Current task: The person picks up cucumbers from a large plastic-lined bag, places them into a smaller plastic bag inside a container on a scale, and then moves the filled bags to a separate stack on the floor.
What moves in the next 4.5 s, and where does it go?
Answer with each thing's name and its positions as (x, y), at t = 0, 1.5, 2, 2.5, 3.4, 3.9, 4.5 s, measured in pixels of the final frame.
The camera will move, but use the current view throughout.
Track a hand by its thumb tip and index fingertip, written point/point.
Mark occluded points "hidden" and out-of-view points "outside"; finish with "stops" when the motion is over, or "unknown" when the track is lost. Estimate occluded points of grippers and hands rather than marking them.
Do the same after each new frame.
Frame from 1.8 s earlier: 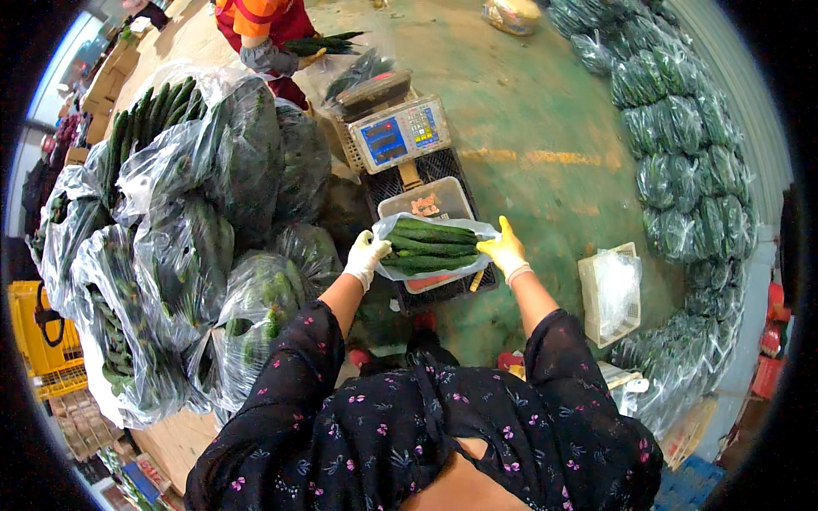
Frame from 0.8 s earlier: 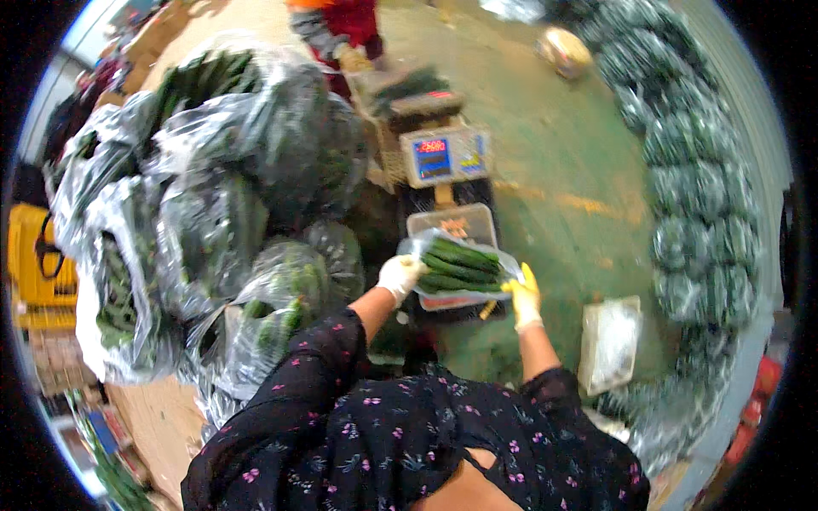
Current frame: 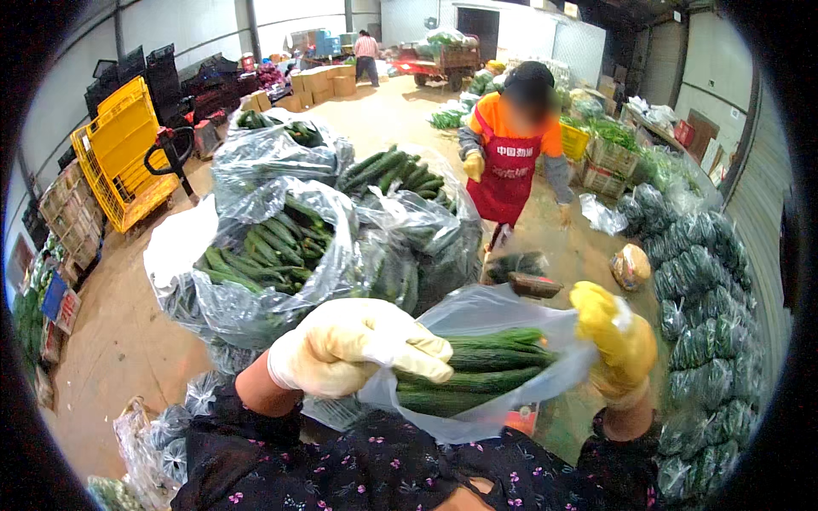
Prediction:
small plastic bag of cucumbers: (476, 368) (359, 361) (365, 364) (358, 359) (362, 358) (370, 357) (334, 363)
left hand: (387, 366)/(437, 372) (348, 379)/(347, 371) (328, 333)/(327, 350) (349, 362)/(367, 360) (345, 309)/(349, 303) (343, 326)/(346, 327) (385, 360)/(381, 353)
right hand: (569, 335)/(571, 311) (383, 385)/(388, 372) (409, 370)/(411, 375) (365, 354)/(360, 335) (371, 361)/(366, 375) (378, 384)/(379, 382) (379, 357)/(380, 359)

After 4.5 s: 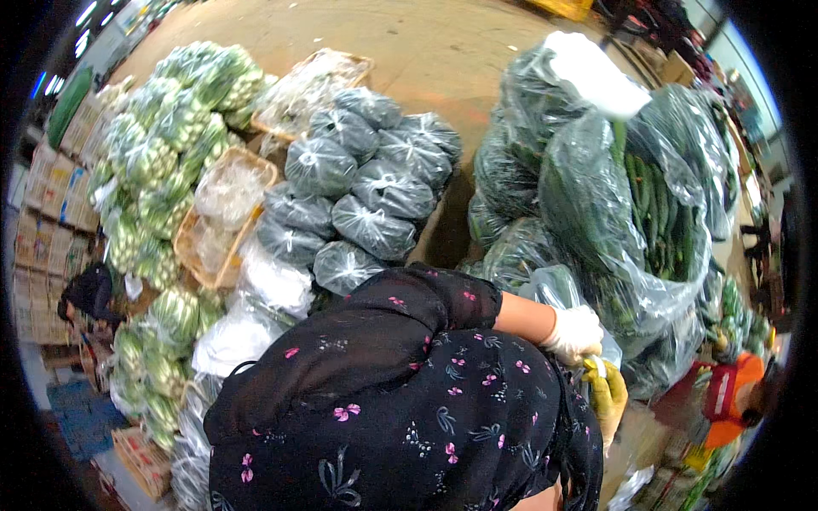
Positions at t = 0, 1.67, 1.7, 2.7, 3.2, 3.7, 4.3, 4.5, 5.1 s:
small plastic bag of cucumbers: (569, 313) (287, 236) (283, 237) (269, 240) (277, 252) (282, 253) (283, 249) stops
left hand: (576, 362)/(582, 355) (274, 234)/(275, 237) (270, 231)/(272, 234) (267, 237)/(266, 243) (270, 240)/(265, 239) (278, 244)/(265, 270) (279, 253)/(257, 258) (275, 253)/(263, 265) (285, 249)/(268, 260)
right hand: (598, 378)/(590, 372) (476, 247)/(472, 250) (476, 246)/(472, 248) (477, 249)/(475, 251) (475, 259)/(473, 261) (467, 252)/(466, 253) (459, 253)/(459, 254) (459, 252)/(458, 253) (453, 253)/(450, 254)

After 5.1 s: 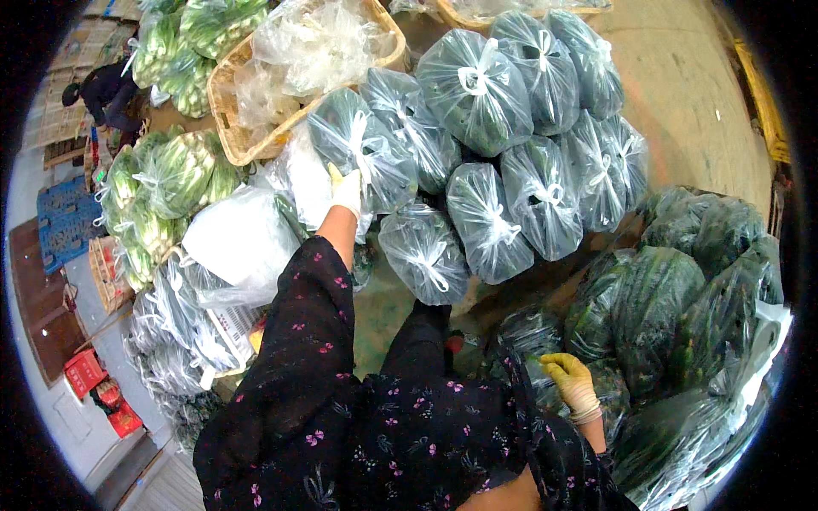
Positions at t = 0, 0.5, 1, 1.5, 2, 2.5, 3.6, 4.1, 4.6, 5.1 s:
thin translucent plastic bag: hidden hidden hidden hidden hidden hidden (724, 455) outside outside outside
left hand: (362, 170)/(332, 162) (356, 185)/(338, 171) (384, 274)/(396, 263) (477, 239)/(486, 227) (739, 351)/(735, 330) (756, 320)/(756, 302) (754, 317)/(760, 318) outside outside outside
right hand: (548, 368)/(545, 361) (545, 369)/(542, 361) (532, 374)/(530, 363) (603, 441)/(598, 435) (547, 494)/(549, 487) (546, 497)/(549, 490) (704, 462)/(702, 465) outside outside outside

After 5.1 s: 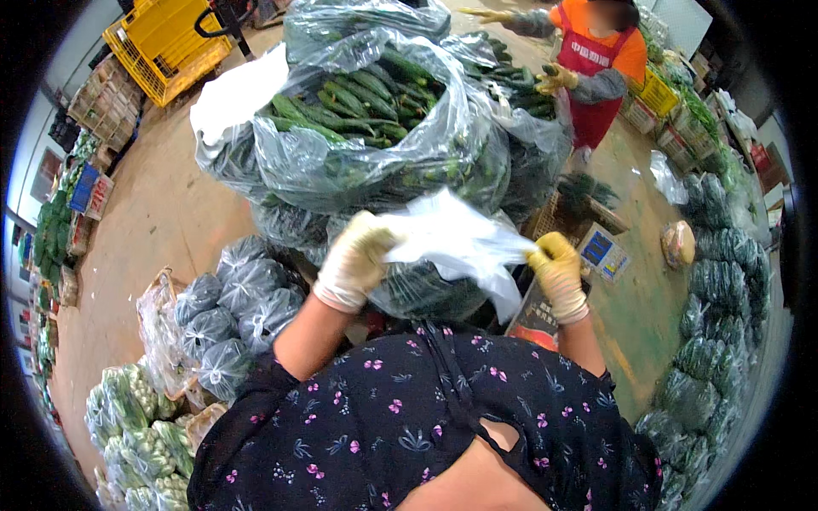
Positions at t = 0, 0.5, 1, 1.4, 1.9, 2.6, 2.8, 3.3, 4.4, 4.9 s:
thin translucent plastic bag: (456, 243) (499, 238) (485, 240) (435, 228) (413, 218) (382, 201) (390, 199) (415, 216) (352, 209) (324, 208)
pair of green cucumbers: hidden hidden hidden hidden (310, 133) (312, 114) (355, 78) (462, 92) (359, 201) (355, 191)
left hand: (387, 230)/(401, 231) (507, 177)/(506, 184) (402, 281)/(426, 272) (339, 243)/(372, 251) (368, 228)/(387, 230) (347, 209)/(370, 216) (341, 199)/(364, 213) (348, 153)/(389, 154) (288, 199)/(348, 185) (298, 198)/(346, 184)
right hand: (526, 253)/(532, 253) (530, 243)/(552, 162) (569, 191)/(555, 171) (473, 148)/(456, 116) (316, 211)/(316, 207) (342, 121)/(341, 117) (398, 94)/(372, 103) (481, 142)/(438, 112) (319, 131)/(323, 114) (298, 124)/(311, 107)

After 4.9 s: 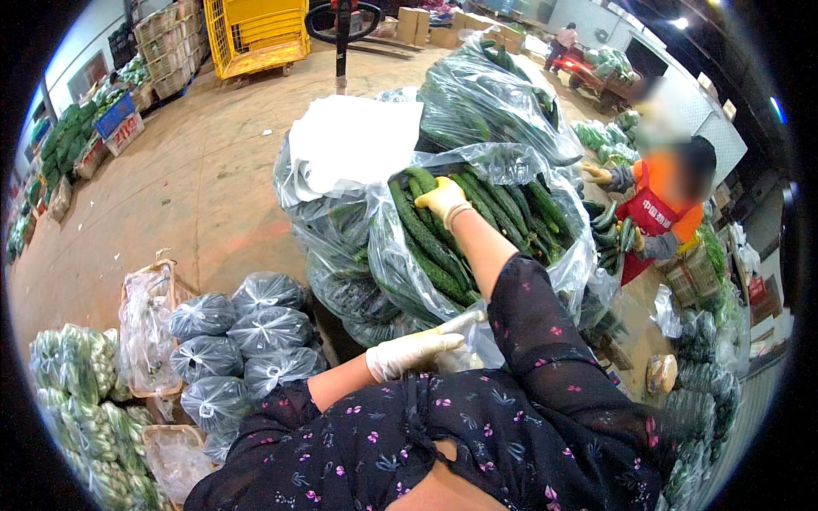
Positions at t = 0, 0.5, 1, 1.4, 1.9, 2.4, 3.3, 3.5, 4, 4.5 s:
thin translucent plastic bag: (470, 345) (544, 353) (534, 365) (535, 369) (521, 358) (530, 359) (529, 354) (529, 364) (526, 373) (519, 364)
pair of green cucumbers: (428, 194) (637, 244) (539, 366) (549, 373) (536, 364) (544, 365) hidden hidden hidden hidden
pair of green cucumbers: hidden (465, 232) (465, 232) (465, 232) (458, 216) (481, 227) (538, 358) (582, 379) (565, 371) (550, 362)
pair of green cucumbers: hidden hidden hidden hidden hidden hidden (441, 241) (441, 241) (441, 241) (472, 231)
left hand: (463, 338)/(483, 318) (495, 326)/(514, 299) (515, 354)/(529, 320) (503, 357)/(520, 329) (483, 342)/(506, 321) (495, 344)/(517, 322) (455, 312)/(499, 300) (471, 348)/(509, 324) (489, 371)/(508, 334) (483, 352)/(507, 325)
right hand: (416, 205)/(430, 189) (657, 238)/(638, 199) (545, 374)/(539, 341) (478, 277)/(486, 238) (486, 255)/(488, 227) (497, 262)/(502, 247) (559, 374)/(556, 349) (572, 372)/(571, 350) (452, 277)/(467, 239) (502, 238)/(484, 232)

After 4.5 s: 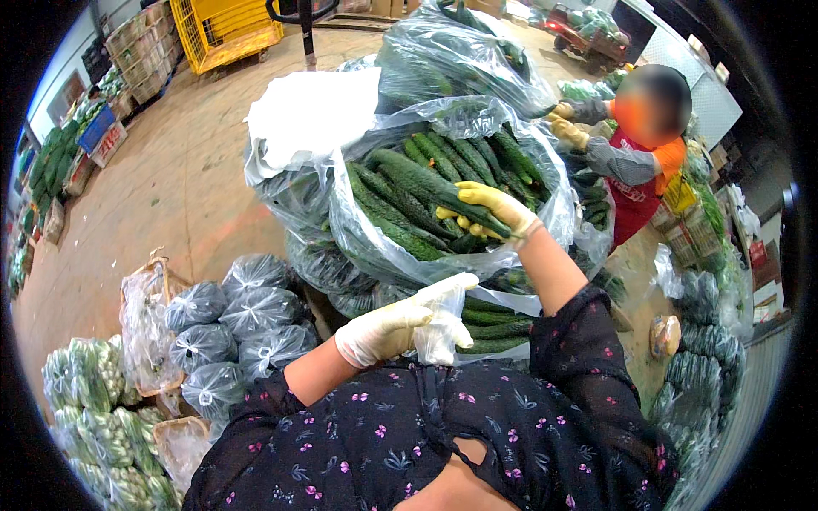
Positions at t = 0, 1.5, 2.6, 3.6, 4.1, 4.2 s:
thin translucent plastic bag: (479, 326) (499, 332) (468, 326) (494, 329) (505, 324) (508, 327)
pair of green cucumbers: (428, 188) (582, 291) (481, 329) hidden hidden hidden
green cucumber: hidden hidden hidden (506, 159) (485, 331) (492, 335)
long green cucumber: hidden (410, 239) (385, 230) (489, 184) (481, 229) (481, 229)
left hand: (427, 312)/(469, 284) (421, 310)/(459, 271) (423, 335)/(462, 292) (430, 321)/(460, 276) (406, 302)/(449, 262) (420, 325)/(457, 277)
right hand: (462, 193)/(446, 189) (536, 333)/(533, 267) (399, 258)/(404, 211) (494, 177)/(493, 177) (538, 338)/(529, 322) (542, 335)/(534, 311)

